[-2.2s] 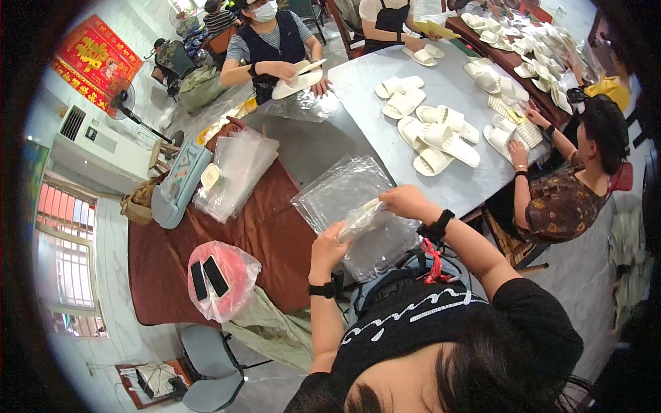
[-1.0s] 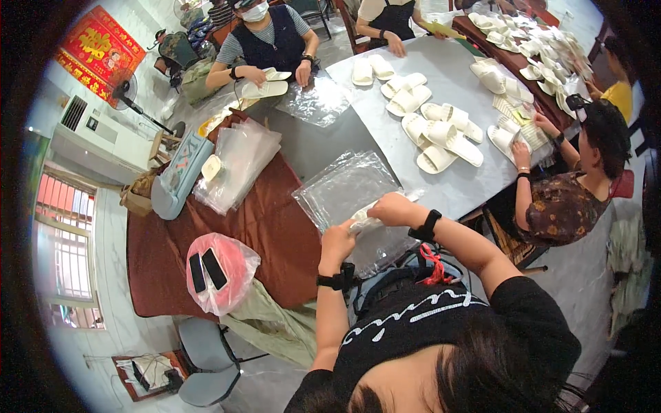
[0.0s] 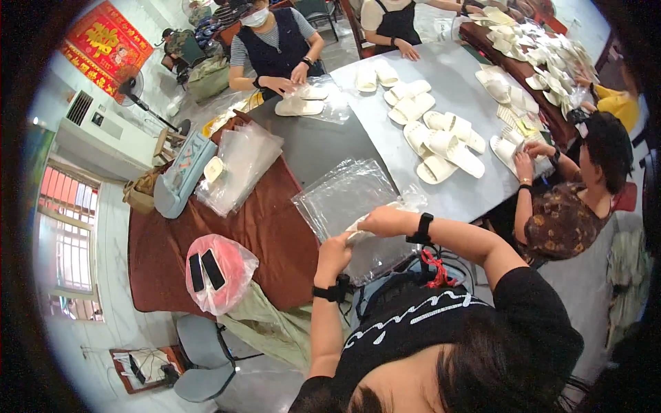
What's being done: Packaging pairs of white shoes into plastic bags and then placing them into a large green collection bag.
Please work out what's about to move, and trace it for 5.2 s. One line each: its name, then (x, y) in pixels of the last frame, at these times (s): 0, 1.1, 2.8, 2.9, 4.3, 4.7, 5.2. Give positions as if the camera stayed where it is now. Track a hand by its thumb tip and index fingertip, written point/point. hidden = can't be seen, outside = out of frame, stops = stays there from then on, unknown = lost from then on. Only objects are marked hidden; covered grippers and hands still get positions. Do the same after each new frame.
white slippers in clear plastic bag: (362, 226) (380, 216) (250, 337) (252, 341) (249, 362) stops
large green woven sack: (271, 326) (271, 326) (279, 343) (282, 348) (292, 319) (271, 348) (274, 333)
left hand: (353, 245)/(354, 234) (351, 246)/(350, 241) (352, 328)/(349, 322) (350, 334)/(345, 327) (353, 335)/(345, 345) (276, 390)/(276, 385) (267, 395)/(271, 391)
right hand: (373, 232)/(363, 229) (408, 201)/(401, 200) (291, 315)/(278, 318) (286, 322)/(277, 325) (328, 296)/(335, 300) (315, 331)/(323, 335) (327, 314)/(324, 310)

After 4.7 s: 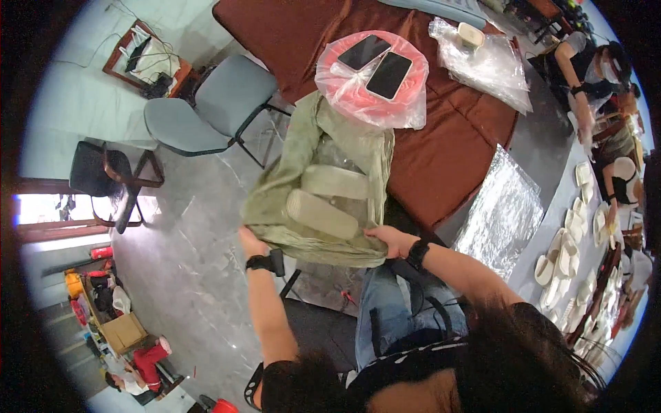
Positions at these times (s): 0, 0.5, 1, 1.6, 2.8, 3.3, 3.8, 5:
large green woven sack: (320, 186) (340, 178) (336, 182) (333, 186) (350, 174) stops
pair of white slippers: hidden hidden hidden hidden hidden (560, 244) (560, 244) (578, 245)
left hand: (255, 215)/(259, 207) (238, 207)/(245, 205) (262, 248)/(250, 246) (284, 228)/(276, 230) (254, 143)/(231, 142) (464, 242)/(475, 227) (458, 251)/(465, 235) (446, 260)/(454, 241)
right hand: (371, 226)/(366, 235) (394, 229)/(391, 220) (391, 209)/(385, 214) (394, 215)/(393, 221) (458, 206)/(458, 216) (504, 291)/(499, 289) (556, 277)/(554, 275) (567, 251)/(568, 251)

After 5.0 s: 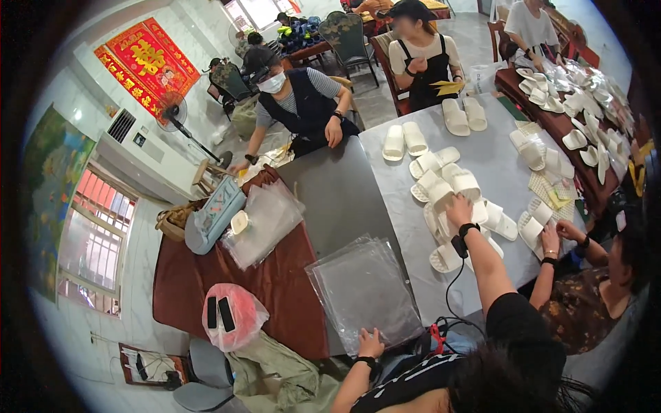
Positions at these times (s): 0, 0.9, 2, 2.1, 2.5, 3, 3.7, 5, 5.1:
pair of white slippers: (446, 186) (395, 297) (335, 362) (335, 362) (335, 362) (381, 311) (388, 298) (392, 343) (389, 345)
clear plastic bag: hidden hidden hidden hidden hidden (355, 286) (355, 286) (368, 282) (369, 284)
left hand: (383, 344)/(376, 328) (373, 335)/(375, 326) (341, 311)/(345, 301) (355, 324)/(363, 309) (367, 323)/(388, 318) (372, 332)/(370, 321) (370, 348)/(373, 331) (360, 316)/(362, 305) (360, 314)/(360, 301)
right hand: (447, 205)/(452, 198) (388, 307)/(396, 299) (311, 319)/(314, 317) (316, 299)/(320, 296) (329, 295)/(333, 292) (385, 289)/(392, 283) (397, 280)/(393, 280) (420, 310)/(412, 316) (418, 311)/(411, 317)

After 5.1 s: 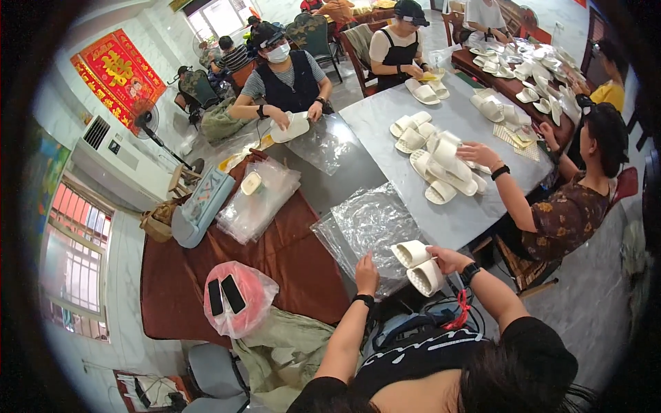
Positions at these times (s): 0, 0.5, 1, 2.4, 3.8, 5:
pair of white slippers: (418, 266) (413, 273) (414, 259) (397, 222) (379, 252) (381, 232)
clear plastic bag: (374, 235) (371, 229) (369, 230) (365, 220) (371, 242) (374, 245)
left hand: (372, 265)/(370, 252) (374, 256)/(368, 250) (388, 257)/(388, 249) (386, 263)/(369, 244) (374, 270)/(379, 268) (347, 266)/(348, 263)
right hand: (426, 249)/(421, 258) (417, 253)/(417, 261) (420, 244)/(423, 250) (409, 230)/(400, 226) (393, 241)/(384, 246) (414, 237)/(414, 237)

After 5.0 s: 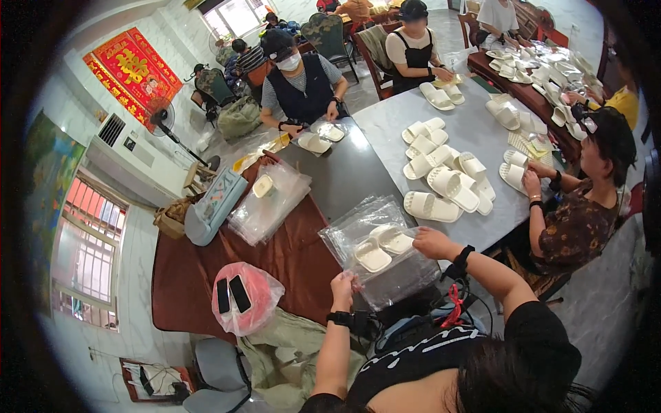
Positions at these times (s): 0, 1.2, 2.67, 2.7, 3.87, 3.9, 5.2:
pair of white slippers: (381, 248) (384, 212) (393, 255) (393, 255) (393, 272) (393, 272) (392, 227)
clear plastic bag: (380, 253) (379, 226) (391, 258) (391, 259) (392, 275) (392, 275) (391, 241)
left hand: (352, 273)/(353, 270) (340, 250)/(337, 241) (367, 282)/(363, 284) (366, 283)/(363, 286) (379, 288)/(383, 289) (379, 288)/(383, 288) (358, 264)/(373, 262)
right hand: (420, 248)/(421, 248) (422, 220)/(419, 215) (428, 253)/(430, 262) (427, 255)/(429, 264) (434, 279)/(417, 286) (432, 275)/(417, 285) (415, 250)/(408, 247)

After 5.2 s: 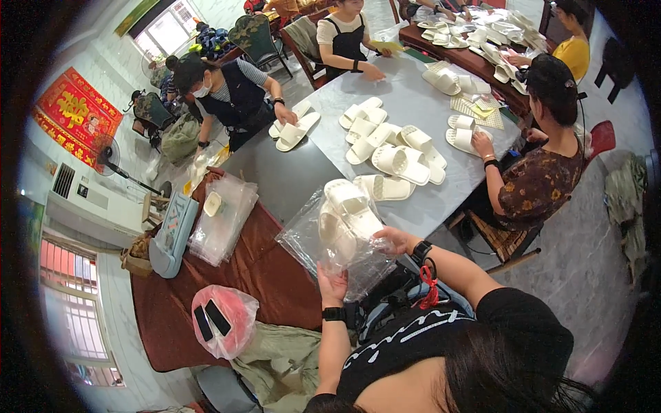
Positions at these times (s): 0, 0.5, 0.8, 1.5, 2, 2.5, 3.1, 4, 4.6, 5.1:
pair of white slippers: (346, 217) (341, 215) (334, 221) (327, 230) (334, 231) (336, 236) (335, 247) (313, 268) (327, 256) (298, 290)
clear plastic bag: (348, 230) (345, 228) (338, 231) (332, 240) (337, 240) (339, 245) (338, 253) (317, 272) (330, 260) (302, 291)
left hand: (321, 260)/(336, 255) (336, 252)/(359, 247) (337, 254)/(349, 248) (361, 267)/(356, 256) (348, 263)/(362, 259) (357, 270)/(366, 266) (352, 271)/(366, 272) (337, 288)/(342, 285) (345, 283)/(351, 283) (323, 300)/(329, 295)
right hand: (374, 235)/(367, 233) (366, 247)/(355, 237) (362, 255)/(350, 245) (351, 254)/(345, 254) (356, 259)/(351, 253) (360, 265)/(354, 257) (361, 264)/(356, 262) (357, 254)/(349, 248) (368, 241)/(364, 244) (383, 237)/(382, 241)

